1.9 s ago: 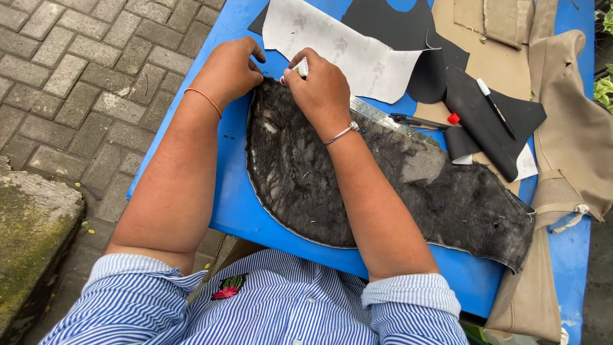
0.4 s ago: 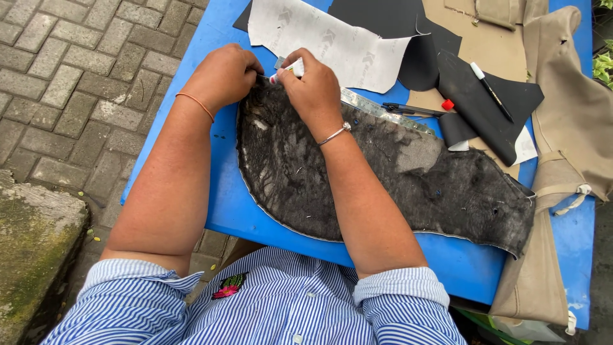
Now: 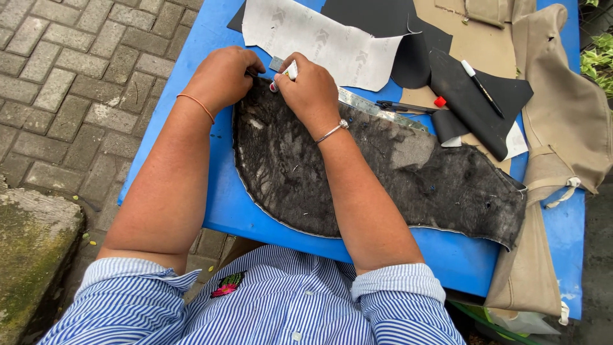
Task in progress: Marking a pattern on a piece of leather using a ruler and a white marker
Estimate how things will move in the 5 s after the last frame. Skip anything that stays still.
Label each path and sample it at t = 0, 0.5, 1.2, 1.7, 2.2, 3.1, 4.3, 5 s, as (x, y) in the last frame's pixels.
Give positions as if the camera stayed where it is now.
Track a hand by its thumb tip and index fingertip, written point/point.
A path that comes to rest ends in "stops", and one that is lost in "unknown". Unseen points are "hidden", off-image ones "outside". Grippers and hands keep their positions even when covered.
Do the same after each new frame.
small white tube with red-marked tip: (287, 74) (307, 79) (312, 81) (333, 80) (329, 81) (348, 87) (395, 108) (393, 104)
left hand: (243, 77)/(262, 71) (270, 90)/(276, 76) (283, 88)/(269, 72) (285, 88)/(278, 71) (296, 93)/(296, 80) (296, 98)/(307, 86) (323, 107)/(320, 90) (345, 127)/(344, 115)
right hand: (279, 79)/(283, 76) (304, 88)/(302, 83) (306, 86)/(309, 84) (332, 88)/(331, 86) (320, 86)/(322, 83) (340, 91)/(341, 91) (386, 113)/(390, 106) (386, 104)/(388, 102)

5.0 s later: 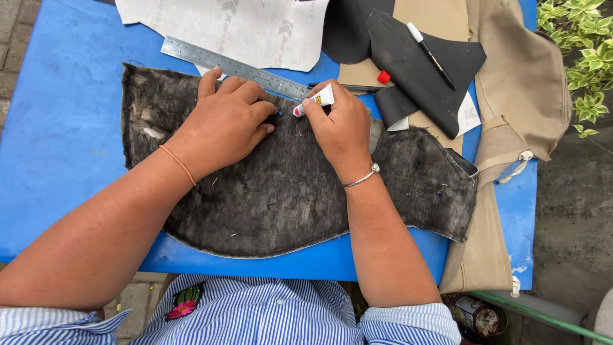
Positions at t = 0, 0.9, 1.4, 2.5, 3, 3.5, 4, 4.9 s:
small white tube with red-marked tip: (316, 100) (317, 98) (328, 96) (351, 105) (382, 105) (391, 106) (412, 109) (416, 114)
left hand: (269, 128)/(266, 113) (251, 115)/(260, 106) (254, 124)/(260, 107) (251, 125)/(260, 106) stops
right hand: (308, 101)/(311, 98) (307, 100)/(310, 103) (322, 99)/(323, 100) (344, 107)/(346, 107) (376, 110)/(376, 110) (384, 111)/(384, 111) (410, 115)/(406, 113) (408, 119)/(409, 117)

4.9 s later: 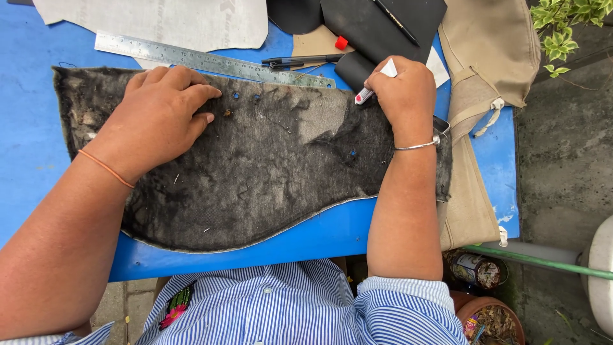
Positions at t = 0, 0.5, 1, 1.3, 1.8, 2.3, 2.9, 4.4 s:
small white tube with red-marked tip: (379, 78) (383, 74) (368, 77) (365, 75) (344, 80) (333, 76) (335, 79) (318, 90)
right hand: (371, 84)/(373, 82) (379, 84)/(379, 83) (359, 83)/(360, 81) (362, 83)/(360, 83) (337, 88)/(337, 87) (326, 80)/(327, 80) (331, 85)/(331, 85) (308, 97)/(311, 94)

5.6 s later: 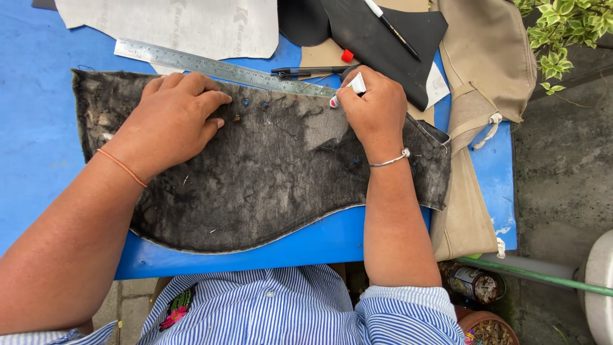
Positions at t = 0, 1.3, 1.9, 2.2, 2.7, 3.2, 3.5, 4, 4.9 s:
small white tube with red-marked tip: (351, 88) (357, 87) (352, 97) (350, 130) (332, 125) (322, 100) (304, 86) (260, 77) (136, 59)
left hand: (218, 124)/(226, 97) (218, 125)/(225, 97) (218, 124)/(226, 97) (217, 125)/(225, 97) (218, 124)/(226, 96) (218, 125)/(225, 99) (220, 122)/(223, 99) (197, 110)/(195, 90) (116, 82)/(91, 58)
right hand: (347, 94)/(345, 94) (353, 94)/(350, 96) (344, 105)/(342, 101) (361, 122)/(354, 125) (319, 132)/(326, 124) (310, 100)/(314, 103) (293, 84)/(300, 90) (247, 78)/(257, 80) (118, 56)/(136, 58)

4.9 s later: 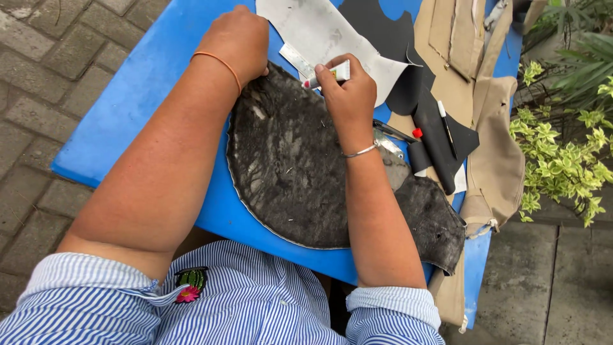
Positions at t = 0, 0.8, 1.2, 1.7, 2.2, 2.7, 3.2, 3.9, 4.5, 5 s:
small white tube with red-marked tip: (329, 75) (315, 70) (309, 67) (331, 83) (358, 100) (376, 115) (388, 127) (402, 142) (418, 149) (414, 153)
left hand: (262, 69)/(255, 43) (244, 50)/(252, 51) (278, 69)/(266, 47) (250, 55)/(259, 57) (248, 47)/(257, 49) (261, 59)/(261, 41) (258, 59)/(265, 37) (304, 108)/(311, 89) stops
right hand: (320, 67)/(327, 74) (308, 63)/(314, 69) (301, 60)/(307, 66) (323, 76)/(329, 81) (352, 94)/(357, 100) (371, 108)/(376, 116) (383, 120)/(386, 127) (397, 136)/(399, 141) (413, 145)/(414, 150) (409, 149)/(411, 154)

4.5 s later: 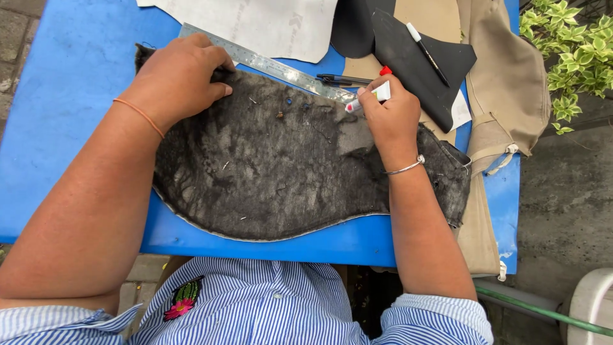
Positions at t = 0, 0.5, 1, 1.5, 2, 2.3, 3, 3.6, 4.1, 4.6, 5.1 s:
small white tube with red-marked tip: (371, 96) (370, 101) (380, 99) (382, 99) (388, 100) (395, 98) (401, 103) (400, 107) (403, 108) (398, 107) (411, 108)
left hand: (227, 92)/(230, 67) (225, 91)/(228, 68) (222, 93)/(227, 68) (222, 92)/(227, 67) (222, 92)/(227, 66) (227, 90)/(228, 68) (220, 85)/(229, 69) (222, 88)/(229, 70) (224, 88)/(229, 68) (198, 29)/(223, 23) (220, 71)/(225, 56)
right hand: (363, 92)/(368, 98) (362, 99)/(366, 103) (372, 94)/(375, 100) (372, 95)/(377, 99) (380, 96)/(384, 100) (386, 92)/(390, 99) (399, 104)/(397, 105) (390, 104)/(389, 110) (394, 105)/(398, 109) (386, 104)/(392, 108) (403, 108)/(406, 110)

